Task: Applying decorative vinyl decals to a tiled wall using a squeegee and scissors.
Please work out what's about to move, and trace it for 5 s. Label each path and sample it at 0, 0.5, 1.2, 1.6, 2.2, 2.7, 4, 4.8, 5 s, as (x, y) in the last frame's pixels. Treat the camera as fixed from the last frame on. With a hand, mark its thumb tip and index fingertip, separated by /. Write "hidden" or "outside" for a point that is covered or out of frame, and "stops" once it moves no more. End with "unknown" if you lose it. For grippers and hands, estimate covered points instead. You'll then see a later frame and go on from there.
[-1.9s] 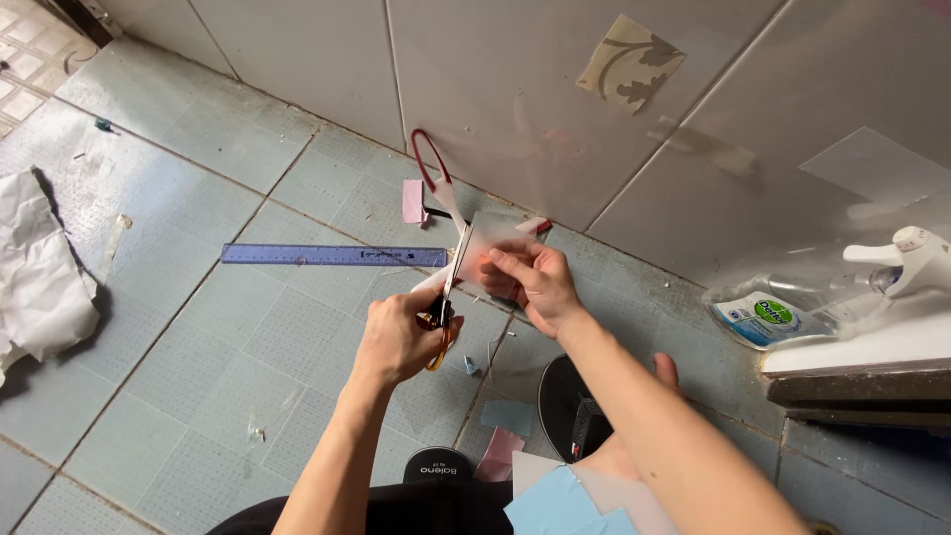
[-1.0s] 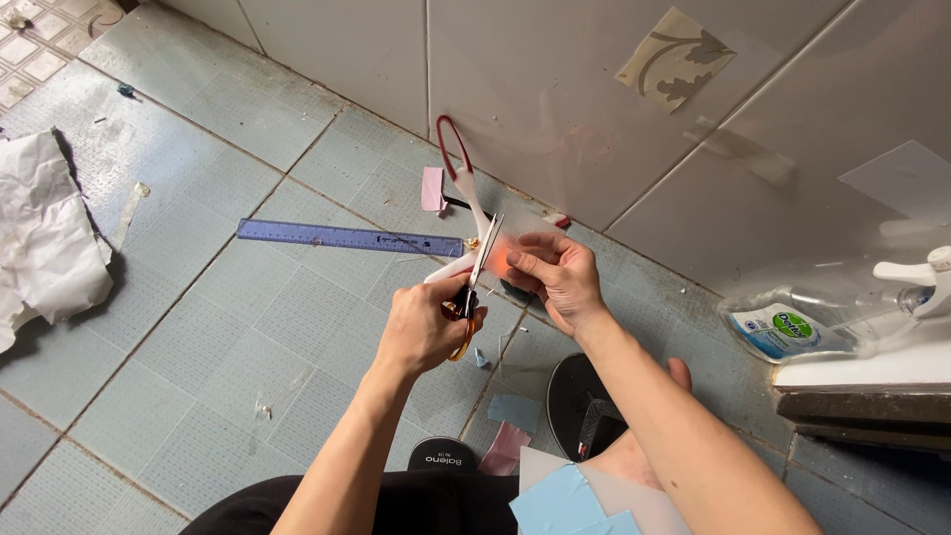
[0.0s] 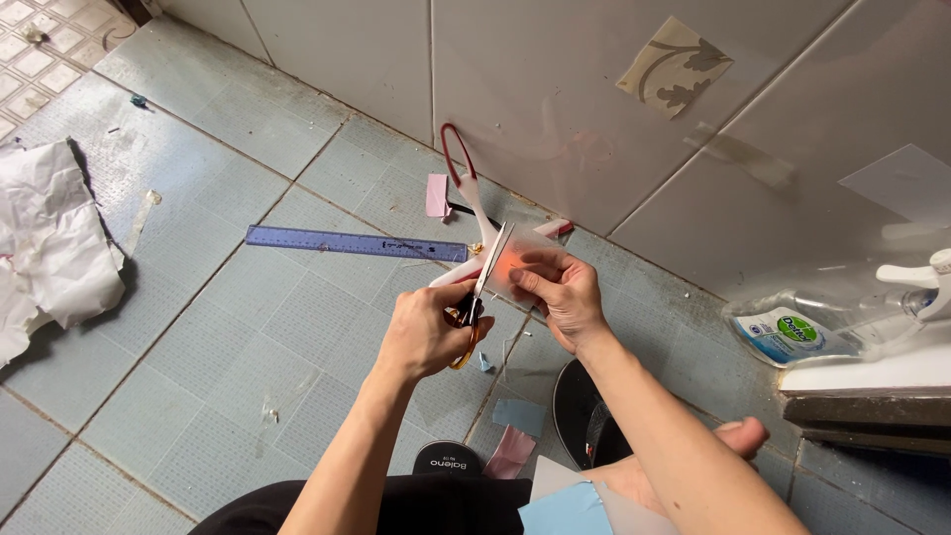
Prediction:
orange-handled scissors: (480, 291) (472, 293) (440, 280) (455, 281) (486, 313) stops
translucent vinyl film piece: (523, 265) (518, 272) (505, 301) (521, 294) (546, 278) (549, 282) (539, 282) stops
left hand: (486, 323)/(480, 288) (483, 326)/(477, 291) (471, 296)/(465, 271) (487, 304)/(475, 272) (507, 350)/(484, 311) (511, 357)/(486, 318) (503, 354)/(482, 319) stops
right hand: (520, 273)/(523, 257) (515, 282)/(520, 267) (504, 310)/(501, 296) (536, 303)/(523, 274) (562, 280)/(569, 270) (557, 283)/(565, 274) (552, 287)/(558, 275) (546, 289)/(551, 275) (544, 290)/(549, 278)

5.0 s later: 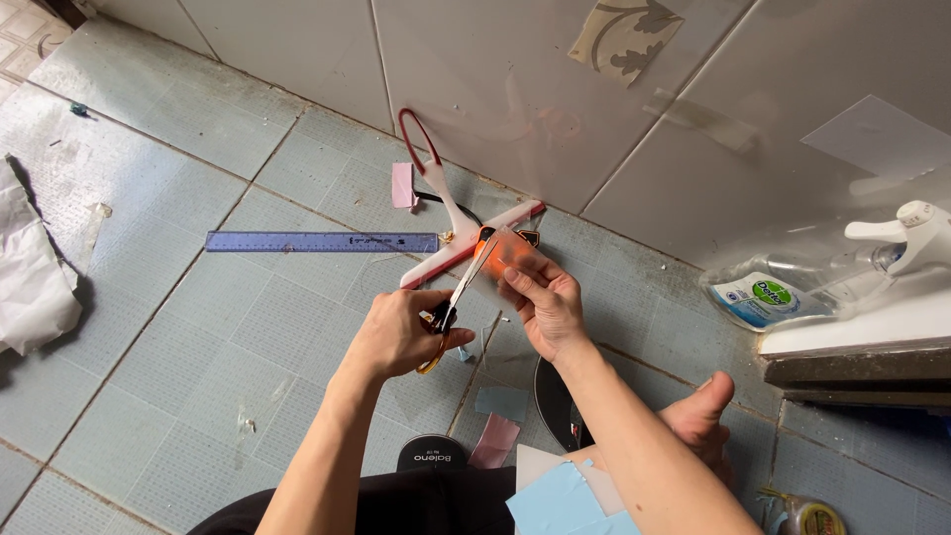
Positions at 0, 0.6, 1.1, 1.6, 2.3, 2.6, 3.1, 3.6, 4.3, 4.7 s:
orange-handled scissors: (453, 302) (452, 303) (451, 303) (450, 302) (450, 301) (450, 301) (429, 281) (404, 300) (420, 327) hidden
translucent vinyl film piece: (507, 266) (507, 267) (507, 268) (505, 271) (501, 279) (498, 281) (501, 273) (500, 282) (506, 282) (606, 200)
left hand: (471, 340)/(454, 304) (469, 340)/(456, 309) (467, 341)/(455, 312) (468, 339)/(457, 302) (471, 337)/(455, 300) (470, 336)/(452, 308) (456, 317)/(429, 278) (404, 326)/(390, 307) (423, 346)/(409, 328) unknown
right hand: (514, 273)/(519, 261) (514, 274)/(517, 258) (514, 273)/(518, 258) (507, 277)/(510, 262) (502, 281)/(502, 267) (499, 283)/(499, 268) (510, 279)/(510, 278) (506, 291)/(509, 271) (530, 283)/(522, 256) (682, 298)/(653, 247)

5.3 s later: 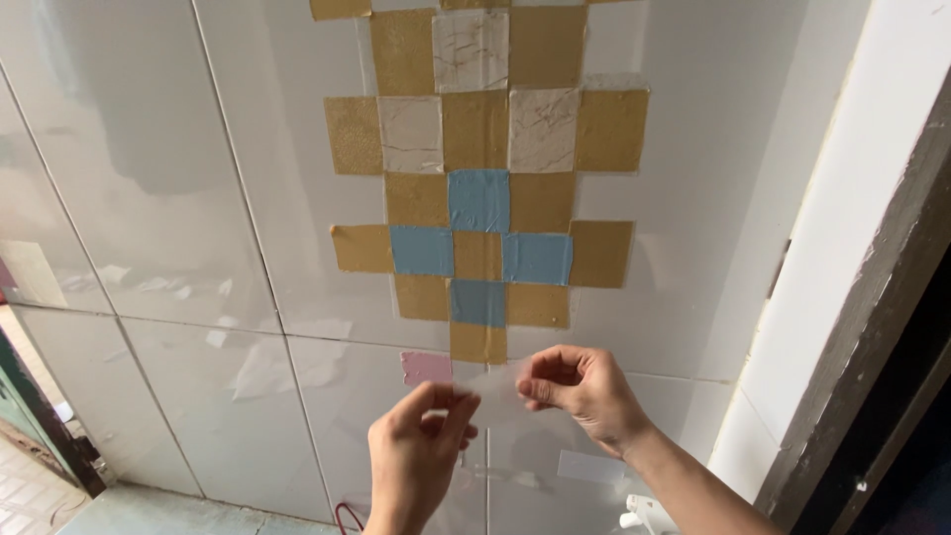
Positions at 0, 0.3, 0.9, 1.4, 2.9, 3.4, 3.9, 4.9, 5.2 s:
translucent vinyl film piece: (495, 397) (530, 298) (536, 249) (531, 248) (524, 263) (530, 258) (538, 263) (519, 260) (519, 260)
left hand: (473, 400)/(467, 400) (502, 303)/(493, 303) (511, 260)/(479, 243) (510, 259)/(478, 243) (471, 314)/(454, 297) outside outside (503, 334)/(513, 293) (512, 329)/(523, 289)
right hand: (526, 382)/(524, 374) (564, 301)/(559, 295) (561, 261)/(572, 268) (556, 260)/(578, 260) (485, 345)/(507, 263) (487, 341)/(505, 259) (491, 338)/(499, 264) (556, 338)/(537, 314) (565, 326)/(545, 305)

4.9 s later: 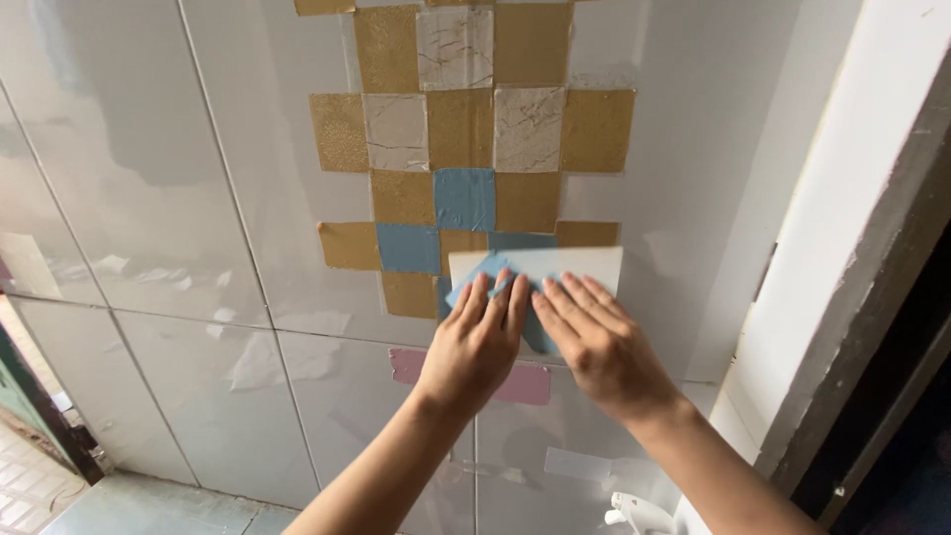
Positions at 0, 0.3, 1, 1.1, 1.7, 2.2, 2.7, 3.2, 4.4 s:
white squeegee card with blue patches: (535, 294) (541, 286) (532, 293) (543, 275) (549, 303) (504, 265) (470, 248) (474, 240) (523, 309)
left hand: (505, 316)/(515, 275) (513, 311)/(525, 272) (508, 306)/(519, 266) (513, 296)/(524, 255) (515, 311)/(525, 271) (483, 290)/(486, 286) (476, 266)/(467, 264) (475, 261)/(467, 262) (522, 321)/(537, 277)
right hand: (558, 321)/(539, 297) (567, 309)/(547, 288) (569, 303)/(540, 293) (577, 295)/(547, 281) (585, 310)/(551, 303) (547, 255)/(606, 167) (556, 254)/(607, 168) (562, 246)/(605, 169) (578, 295)/(554, 274)

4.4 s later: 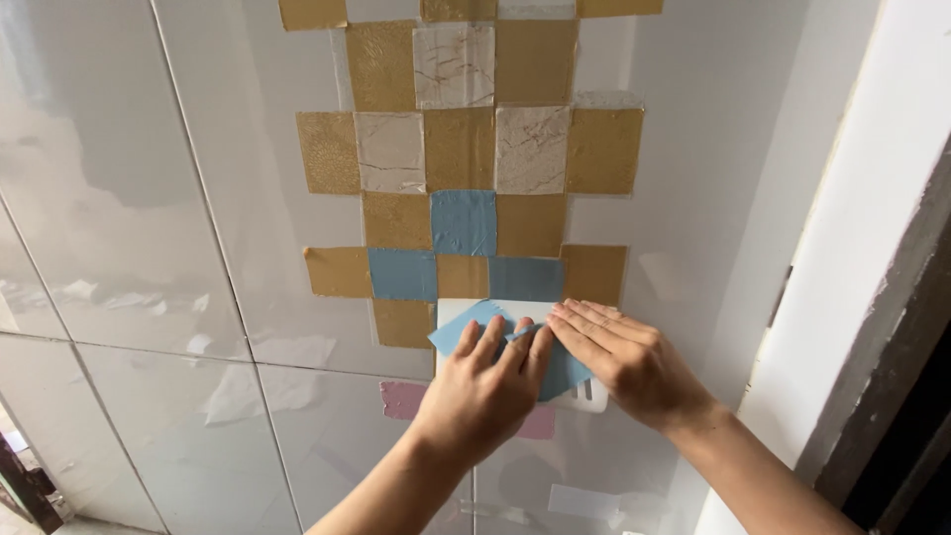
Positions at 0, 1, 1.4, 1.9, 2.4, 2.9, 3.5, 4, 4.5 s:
white squeegee card with blue patches: (526, 352) (554, 330) (549, 330) (556, 334) (534, 344) (524, 351) (533, 345) (531, 360) (535, 347)
left hand: (525, 366)/(540, 320) (563, 349)/(574, 305) (557, 352)/(568, 306) (516, 343)/(537, 305) (492, 349)/(518, 312) (463, 342)/(494, 315) (470, 333)/(496, 300) (469, 347)/(496, 313) (454, 367)/(494, 323)
right hand: (582, 337)/(557, 316) (617, 319)/(589, 301) (612, 317)/(582, 302) (620, 315)/(587, 296) (589, 318)/(565, 299) (581, 331)/(558, 319) (588, 323)/(565, 306) (586, 339)/(563, 325) (607, 315)/(592, 284)

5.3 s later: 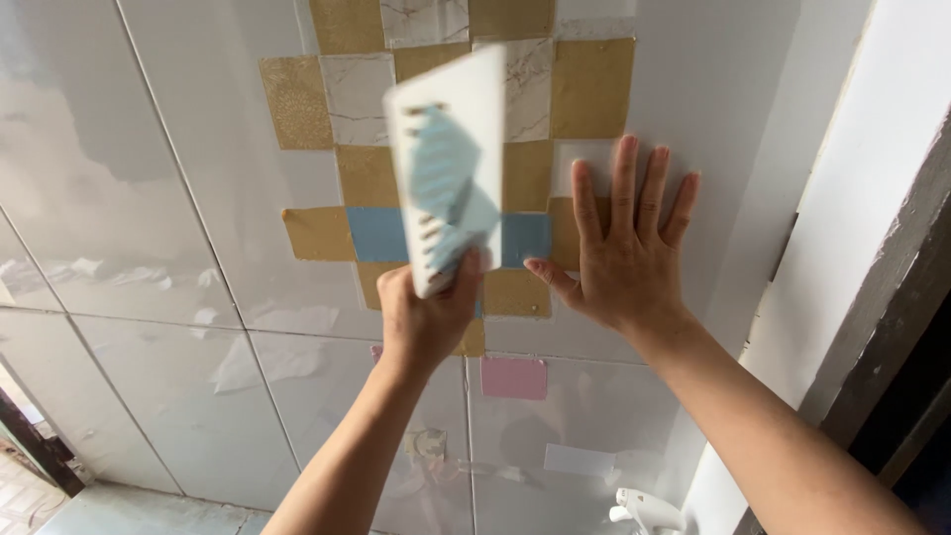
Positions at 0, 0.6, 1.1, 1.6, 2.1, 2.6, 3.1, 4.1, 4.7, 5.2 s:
white squeegee card with blue patches: (449, 166) (473, 194) (479, 196) (504, 207) (454, 196) (476, 196) (471, 195) (492, 198) (453, 182) (551, 272)
left hand: (466, 249)/(466, 258) (476, 268)/(476, 274) (480, 270)/(477, 279) (489, 281)/(483, 287) (460, 270)/(456, 277) (468, 269)/(462, 276) (462, 266)/(456, 276) (487, 266)/(479, 280) (454, 255)/(454, 259) (468, 261)/(478, 224)
right hand: (530, 265)/(581, 163) (529, 260)/(582, 165) (529, 260)/(583, 165) (531, 265)/(582, 173) (852, 401)/(786, 92) outside (687, 360)/(742, 257) (529, 241)/(586, 134) (542, 237)/(595, 150) (573, 291)/(554, 273)

